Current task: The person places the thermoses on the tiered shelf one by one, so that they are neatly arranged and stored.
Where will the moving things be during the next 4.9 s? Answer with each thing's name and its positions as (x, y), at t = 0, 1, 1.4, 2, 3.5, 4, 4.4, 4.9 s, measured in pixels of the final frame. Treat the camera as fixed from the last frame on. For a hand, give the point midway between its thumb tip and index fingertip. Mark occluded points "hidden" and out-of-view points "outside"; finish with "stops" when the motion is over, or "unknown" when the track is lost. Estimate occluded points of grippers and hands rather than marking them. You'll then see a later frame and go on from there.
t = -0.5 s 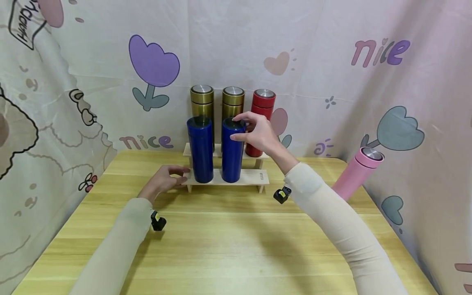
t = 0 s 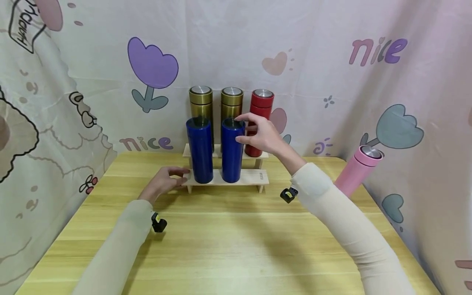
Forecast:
pink thermos: (356, 172) (356, 172) (356, 172) (356, 172) (335, 167) (312, 158) (294, 152) (277, 147)
right hand: (232, 129) (324, 128) (354, 135) (366, 143) (348, 148) (321, 136) (301, 129) (284, 125)

